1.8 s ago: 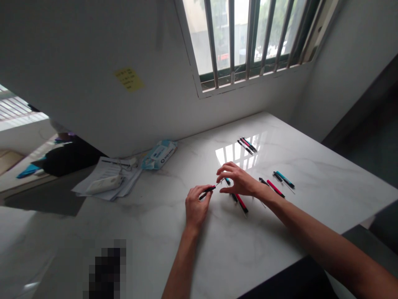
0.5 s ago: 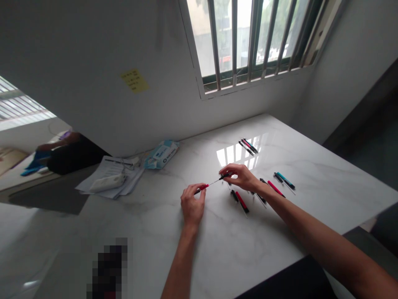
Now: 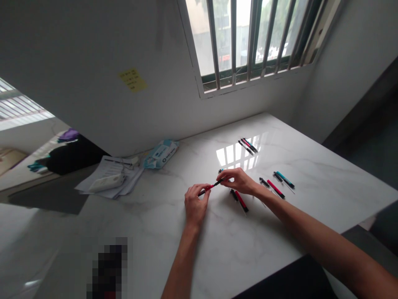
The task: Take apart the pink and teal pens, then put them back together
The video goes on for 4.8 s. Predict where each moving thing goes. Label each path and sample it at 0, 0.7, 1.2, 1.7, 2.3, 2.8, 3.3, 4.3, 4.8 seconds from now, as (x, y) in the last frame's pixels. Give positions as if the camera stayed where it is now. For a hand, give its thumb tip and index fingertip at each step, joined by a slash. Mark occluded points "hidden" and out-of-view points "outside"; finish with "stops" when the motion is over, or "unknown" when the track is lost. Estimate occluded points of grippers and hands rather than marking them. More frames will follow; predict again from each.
pink pen with black grip: (208, 189) (210, 188) (210, 188) (212, 189) (211, 188) (212, 187) (213, 188) (211, 190) (224, 158)
left hand: (209, 189)/(212, 187) (210, 190)/(212, 188) (210, 190)/(212, 187) (212, 190)/(214, 189) (210, 189)/(212, 187) (211, 189)/(214, 186) (213, 189)/(214, 188) (212, 190)/(214, 188) (198, 187)/(195, 178)
right hand: (221, 184)/(217, 182) (223, 184)/(220, 181) (222, 184)/(222, 183) (219, 187)/(218, 186) (223, 184)/(222, 183) (221, 181)/(221, 182) (220, 183)/(221, 184) (220, 186)/(220, 185) (234, 161)/(230, 160)

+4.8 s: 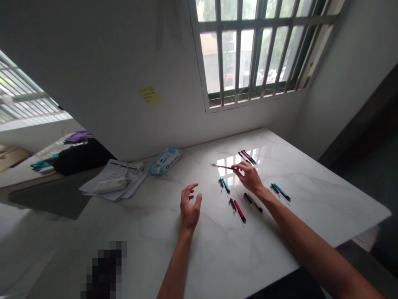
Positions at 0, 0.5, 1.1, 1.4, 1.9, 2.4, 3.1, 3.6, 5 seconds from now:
pink pen with black grip: (225, 167) (243, 163) (240, 162) stops
black pen top with clip: (221, 183) (221, 183) (221, 183) (221, 183) (207, 192) (203, 197) (204, 197) (205, 199) (206, 195)
left hand: (199, 193)/(198, 185) (204, 196)/(205, 189) (201, 195)/(204, 189) (201, 194)/(204, 188) (205, 195)/(203, 192) (205, 197)/(202, 197) (207, 198)/(207, 198) (208, 199)/(207, 198) (205, 196)/(205, 193)
right hand: (235, 171)/(231, 169) (248, 168)/(247, 167) (229, 179)/(224, 171) (224, 188)/(215, 176) (211, 197)/(202, 187) (218, 181)/(214, 178) (210, 194)/(210, 191) (210, 196)/(210, 193) (211, 199)/(213, 200)

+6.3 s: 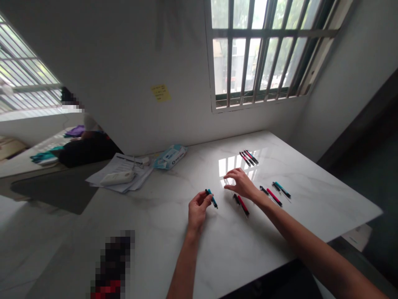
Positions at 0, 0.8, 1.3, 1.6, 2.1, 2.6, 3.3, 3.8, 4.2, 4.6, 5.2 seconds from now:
black pen top with clip: (207, 193) hidden hidden hidden hidden hidden hidden hidden hidden hidden (235, 174)
thin pen refill: hidden hidden (227, 184) (228, 177) (216, 175) (215, 181) (216, 185) (222, 186) (223, 186) (221, 189) (220, 188)
right hand: (225, 189)/(222, 180) (218, 190)/(213, 191) (225, 185)/(226, 182) (236, 179)/(236, 181) (219, 183)/(219, 182) (215, 188)/(215, 186) (225, 182)/(222, 182) (230, 177)/(229, 172) (228, 179)/(228, 174) (222, 196)/(220, 187) (231, 178)/(230, 175)

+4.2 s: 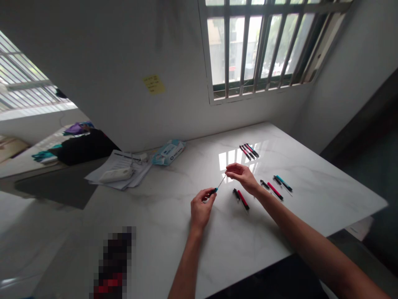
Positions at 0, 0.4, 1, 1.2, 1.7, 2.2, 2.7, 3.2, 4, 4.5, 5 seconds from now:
black pen top with clip: hidden hidden (234, 169) (231, 178) (228, 181) (224, 187) stops
right hand: (227, 175)/(227, 169) (220, 191)/(218, 182) (230, 173)/(229, 170) (229, 181)/(225, 177) (226, 187)/(223, 183) (222, 191)/(220, 187) (225, 187)/(222, 187) (224, 189)/(223, 186) (225, 188)/(225, 187) stops

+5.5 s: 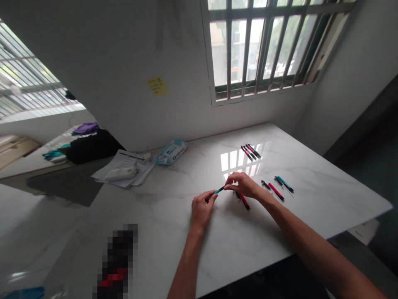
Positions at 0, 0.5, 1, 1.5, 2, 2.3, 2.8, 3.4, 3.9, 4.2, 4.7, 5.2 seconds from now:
teal pen with black grip: (216, 193) (215, 194) (238, 171) (241, 153) (245, 155) stops
black pen top with clip: (238, 196) (238, 196) (238, 196) (238, 196) (238, 196) (238, 196) (220, 194) (220, 195) (222, 195) stops
left hand: (216, 194)/(218, 191) (218, 194)/(218, 190) (207, 190)/(208, 186) (209, 192)/(212, 188) (211, 192)/(214, 188) (213, 193)/(215, 189) (224, 195)/(220, 189) (222, 195)/(222, 192) (223, 196)/(223, 194) stops
right hand: (223, 187)/(226, 188) (222, 192)/(222, 192) (241, 171)/(239, 170) (243, 152)/(242, 153) (242, 193)/(229, 180) (241, 198)/(229, 185) (225, 201)/(218, 186) (229, 189)/(226, 181) (227, 193)/(224, 187) (227, 191)/(224, 189) (227, 193)/(227, 194) (228, 193)/(232, 200)

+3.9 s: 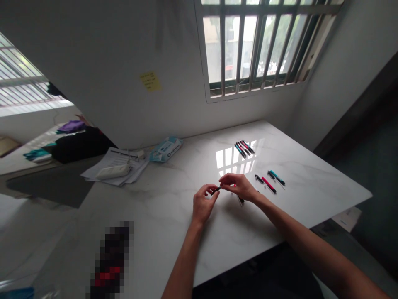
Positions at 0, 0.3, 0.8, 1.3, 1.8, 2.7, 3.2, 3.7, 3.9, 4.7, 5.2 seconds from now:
pink pen with black grip: (241, 199) (241, 199) (241, 199) hidden hidden (223, 197) (215, 197) (218, 197) stops
right hand: (221, 187)/(219, 183) (222, 186)/(219, 184) (222, 188)/(222, 189) (222, 188)/(226, 194) (224, 187)/(224, 201) (231, 206)/(218, 184) (233, 193)/(231, 191) (227, 187)/(227, 185) (224, 186)/(225, 183) (228, 185)/(226, 186) (226, 183)/(227, 183)

